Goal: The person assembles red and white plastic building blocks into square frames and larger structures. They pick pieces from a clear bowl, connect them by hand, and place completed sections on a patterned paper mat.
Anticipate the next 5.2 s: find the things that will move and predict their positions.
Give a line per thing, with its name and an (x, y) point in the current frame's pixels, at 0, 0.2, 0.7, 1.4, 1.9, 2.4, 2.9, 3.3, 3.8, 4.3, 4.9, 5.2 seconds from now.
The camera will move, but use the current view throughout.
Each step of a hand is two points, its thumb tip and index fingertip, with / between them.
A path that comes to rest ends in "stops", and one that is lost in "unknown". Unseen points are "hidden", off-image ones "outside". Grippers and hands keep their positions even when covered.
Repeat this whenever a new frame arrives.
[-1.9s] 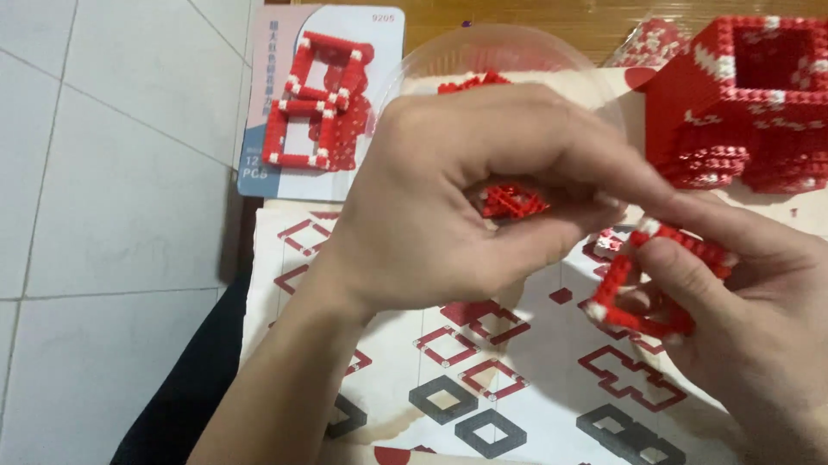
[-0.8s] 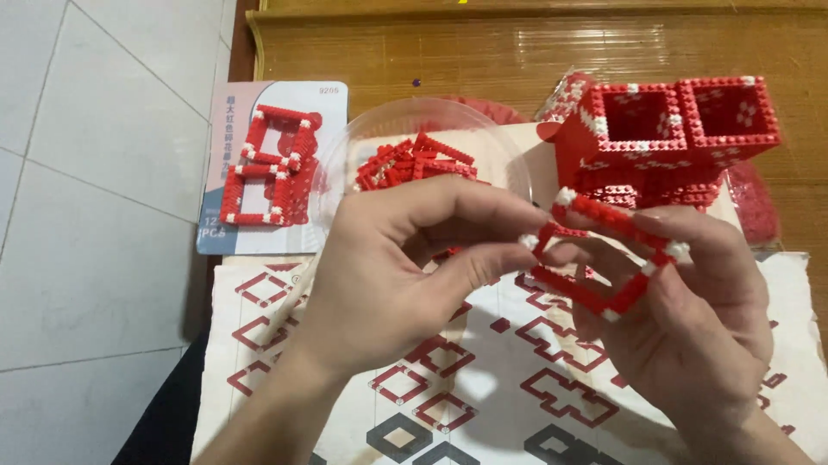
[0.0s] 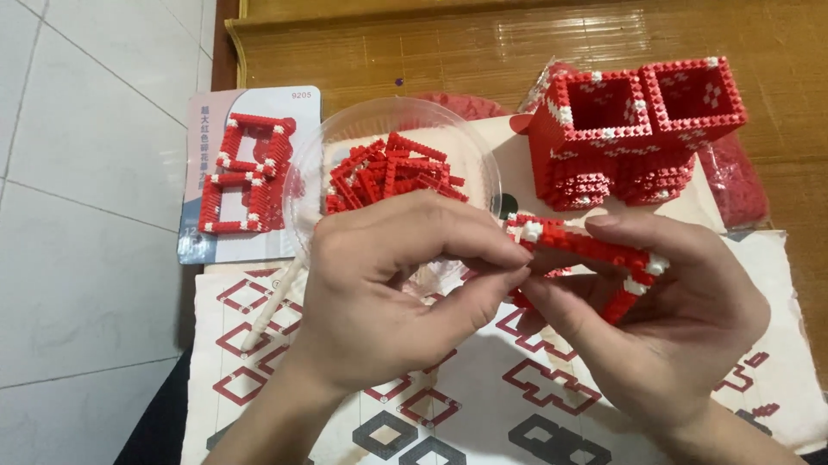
red square block frame with white corners: (585, 269) (587, 275) (586, 310) (574, 289) (568, 277) (581, 273) (588, 261) (584, 279) (587, 275) (585, 259) (547, 217) (531, 212)
left hand: (518, 268)/(521, 254) (514, 269)/(521, 255) (495, 303)/(464, 237) (503, 301)/(470, 228) (490, 287)/(503, 268) (501, 284)/(506, 252) (508, 266)/(510, 237) (504, 263)/(513, 238) (506, 252)/(511, 239) (506, 244)/(508, 234) (478, 214)/(479, 203) (441, 229)/(461, 191)
right hand: (537, 283)/(607, 225) (529, 276)/(600, 223) (512, 314)/(618, 223) (524, 337)/(601, 232) (511, 307)/(571, 228) (515, 286)/(574, 217) (515, 266)/(546, 246) (525, 263)/(546, 246) (520, 255)/(549, 247) (527, 260)/(556, 243) (500, 237)/(511, 226) (485, 247)/(501, 230)

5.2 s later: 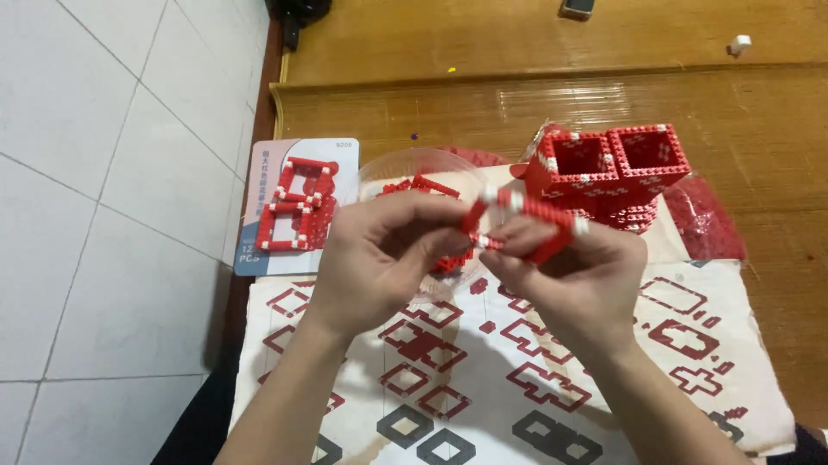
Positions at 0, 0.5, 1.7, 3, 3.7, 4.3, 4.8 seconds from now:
red square block frame with white corners: (523, 229) (580, 278) (550, 254) (483, 347) (505, 379) (498, 368) (493, 373)
small white plastic mallet: (310, 313) (310, 313) (310, 313) hidden (432, 370) (429, 357) (458, 357)
left hand: (463, 237)/(476, 212) (505, 283)/(508, 264) (482, 260)/(500, 238) (309, 291)/(308, 278) (412, 393)/(431, 354) (406, 385)/(411, 368) (438, 383)/(445, 356)
right hand: (491, 256)/(503, 243) (530, 287)/(571, 304) (527, 298)/(570, 203) (502, 374)/(471, 310) (523, 403)/(498, 313) (520, 393)/(492, 314) (519, 382)/(471, 301)

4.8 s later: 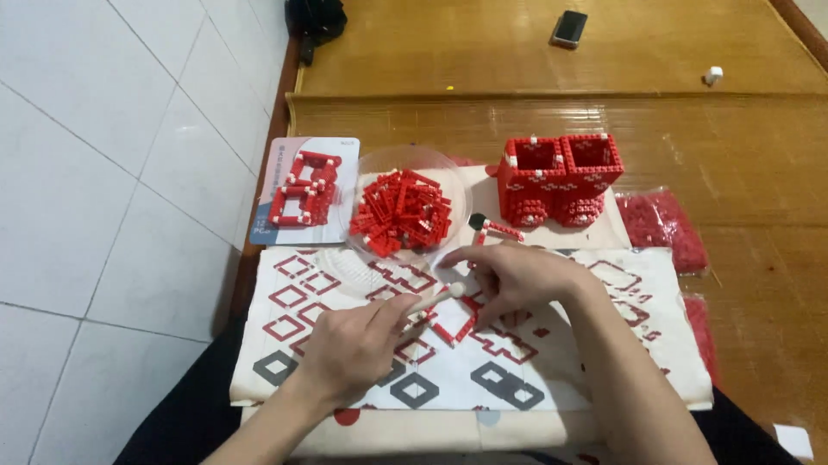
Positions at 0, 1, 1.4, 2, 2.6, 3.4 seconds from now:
red square block frame with white corners: (497, 238) (497, 238) (497, 238) (497, 238) (494, 244) (485, 290)
small white plastic mallet: (427, 304) (415, 299) (410, 340) (388, 297) (330, 288) (330, 288)
left hand: (409, 321)/(416, 301) (395, 315)/(395, 313) (390, 346)/(395, 339) (370, 308)/(374, 303) (428, 349)/(421, 291) (435, 345)/(443, 288)
right hand: (478, 332)/(445, 271) (465, 313)/(474, 305) (465, 299)/(472, 296) (468, 296)/(465, 290) (495, 271)/(503, 238) (530, 304)/(473, 247)

